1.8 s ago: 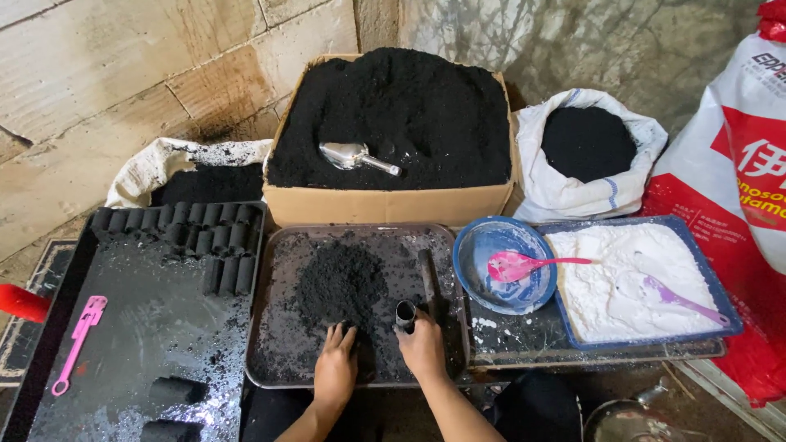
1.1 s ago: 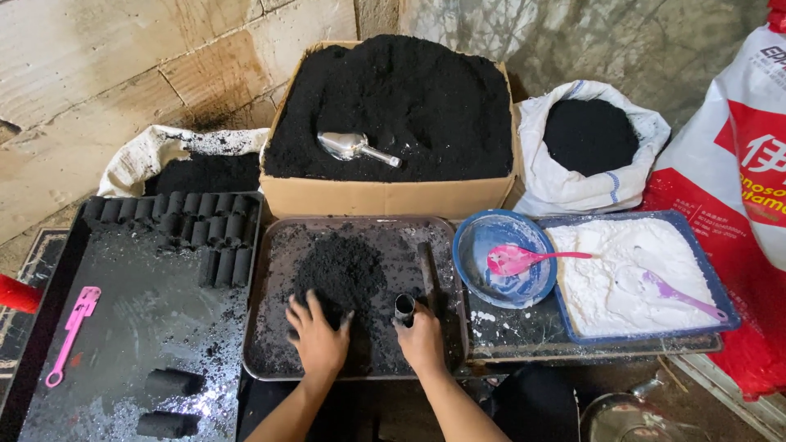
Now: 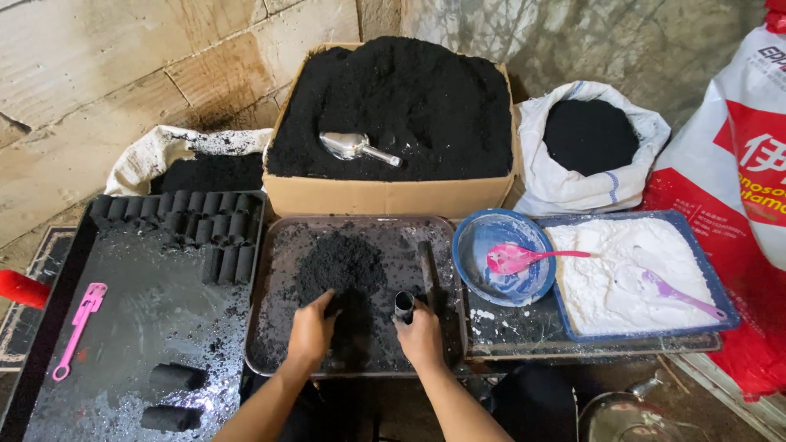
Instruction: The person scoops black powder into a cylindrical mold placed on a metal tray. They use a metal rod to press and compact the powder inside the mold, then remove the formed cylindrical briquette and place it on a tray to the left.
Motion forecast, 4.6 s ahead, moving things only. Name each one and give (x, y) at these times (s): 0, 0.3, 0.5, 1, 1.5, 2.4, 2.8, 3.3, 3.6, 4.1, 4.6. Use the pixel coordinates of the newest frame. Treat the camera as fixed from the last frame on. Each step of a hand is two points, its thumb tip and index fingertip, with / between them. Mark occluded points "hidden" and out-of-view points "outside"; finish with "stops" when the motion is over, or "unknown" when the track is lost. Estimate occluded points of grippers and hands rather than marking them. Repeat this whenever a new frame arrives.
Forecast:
left hand: (331, 316)/(332, 288) (351, 306)/(364, 278) (369, 292)/(373, 295) (390, 295)/(405, 289) (391, 291)/(408, 286) (396, 294)/(408, 289) (404, 295)/(410, 296) (394, 305)/(401, 297) (356, 336)/(316, 305) (342, 323)/(330, 306) (379, 330)/(328, 303)

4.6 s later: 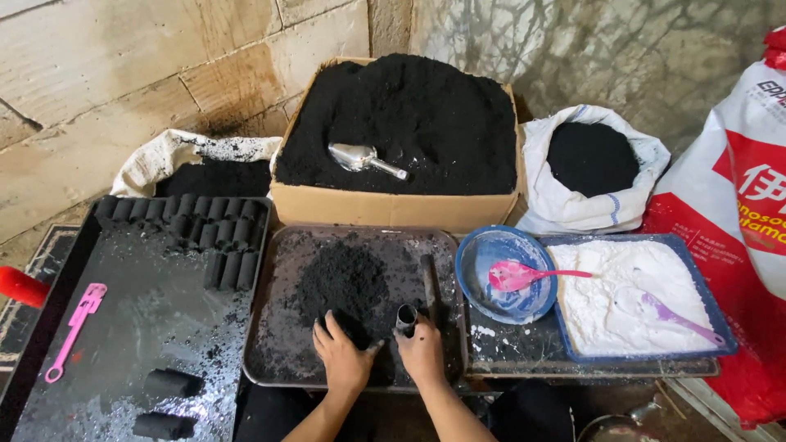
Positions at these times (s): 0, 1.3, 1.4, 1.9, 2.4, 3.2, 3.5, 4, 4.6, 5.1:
left hand: (380, 343)/(330, 314) (361, 363)/(321, 311) (355, 363)/(323, 310) (341, 339)/(352, 314) (325, 352)/(350, 325) (357, 310)/(379, 293) (376, 298)/(388, 311) (387, 307)/(402, 311) (392, 305)/(402, 312) (393, 307)/(406, 314)
right hand: (395, 329)/(403, 330) (396, 330)/(403, 324) (396, 329)/(402, 321) (395, 330)/(403, 322) (396, 331)/(403, 317) stops

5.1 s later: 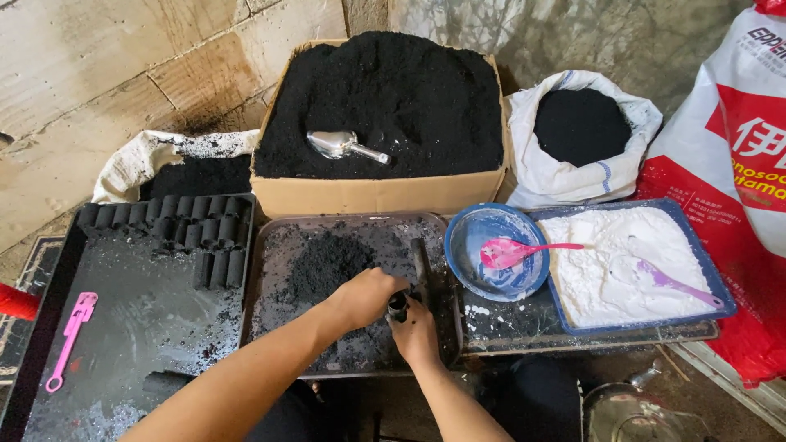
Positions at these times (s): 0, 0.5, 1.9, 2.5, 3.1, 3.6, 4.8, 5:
left hand: (380, 294)/(393, 300) (377, 292)/(388, 301) (369, 311)/(380, 289) (360, 338)/(335, 303) (340, 315)/(315, 284) (370, 330)/(313, 320) (340, 349)/(346, 308) (334, 344)/(367, 305)
right hand: (390, 317)/(394, 298) (390, 316)/(393, 304) (389, 318)/(399, 306) (385, 317)/(390, 312) (383, 318)/(395, 330) stops

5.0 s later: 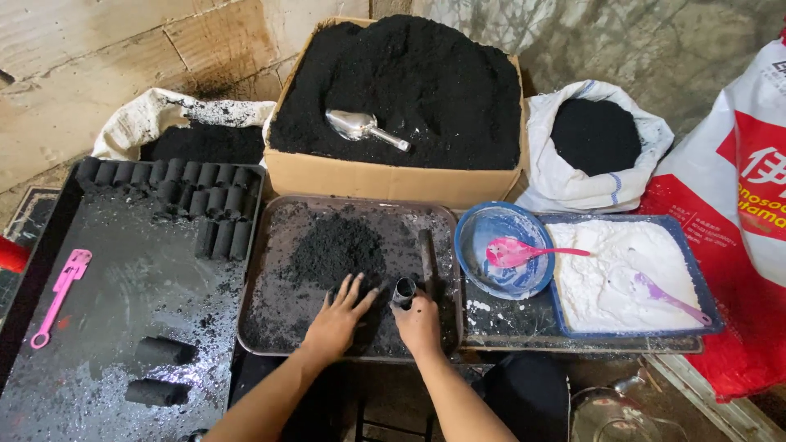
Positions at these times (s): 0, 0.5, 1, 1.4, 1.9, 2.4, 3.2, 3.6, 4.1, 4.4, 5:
left hand: (341, 324)/(377, 289) (348, 346)/(361, 310) (345, 319)/(354, 307) (363, 293)/(379, 279) (392, 273)/(412, 272) (387, 278)/(405, 284) (395, 281)/(408, 289) (398, 282)/(438, 273) (372, 302)/(334, 268) (372, 341)/(339, 310) (355, 341)/(392, 332)
right hand: (389, 302)/(404, 319) (392, 306)/(404, 298) (395, 307)/(405, 297) (396, 303)/(409, 293) (398, 303)/(411, 289) (399, 304)/(401, 294) (398, 306)/(400, 292) (396, 307)/(402, 288) (396, 301)/(401, 298) stops

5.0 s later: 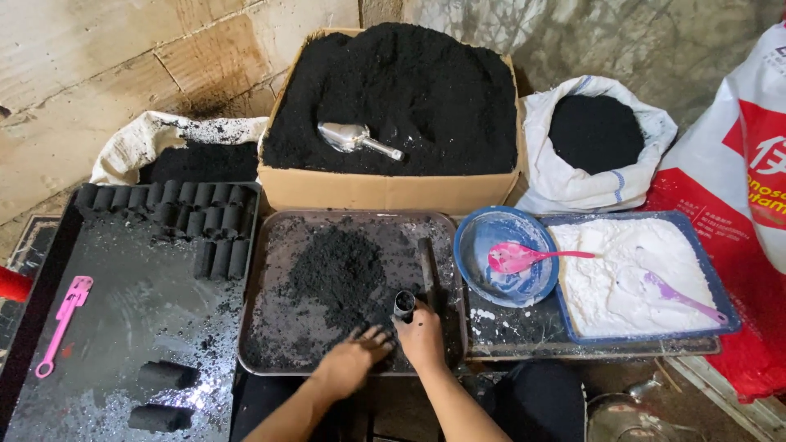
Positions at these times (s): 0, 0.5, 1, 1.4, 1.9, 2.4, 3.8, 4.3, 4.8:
left hand: (354, 357)/(392, 347) (389, 358)/(391, 319) (362, 350)/(357, 296) (346, 314)/(302, 272) (381, 325)/(319, 309) (361, 326)/(353, 306) (355, 345)/(363, 305) (354, 331)/(364, 318) (362, 310)/(373, 303)

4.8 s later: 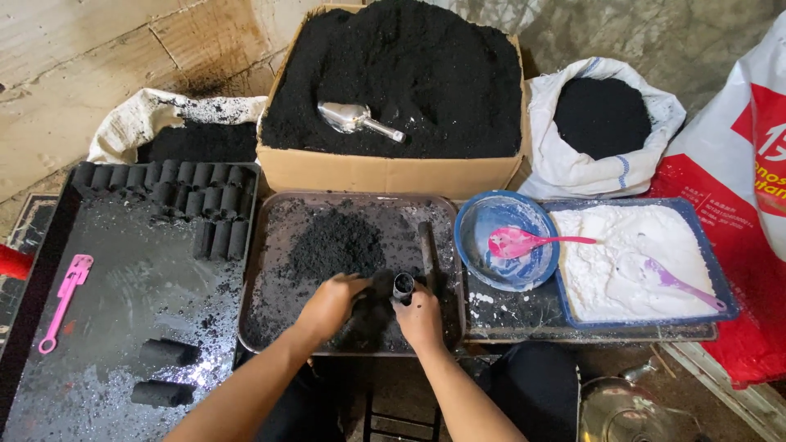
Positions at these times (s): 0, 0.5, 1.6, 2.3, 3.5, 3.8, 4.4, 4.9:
left hand: (360, 292)/(372, 285) (384, 273)/(400, 275) (396, 276)/(397, 281) (397, 275)/(403, 277) (365, 295)/(381, 264) (378, 320)/(386, 294) (357, 325)/(302, 306) (376, 299)/(342, 278)

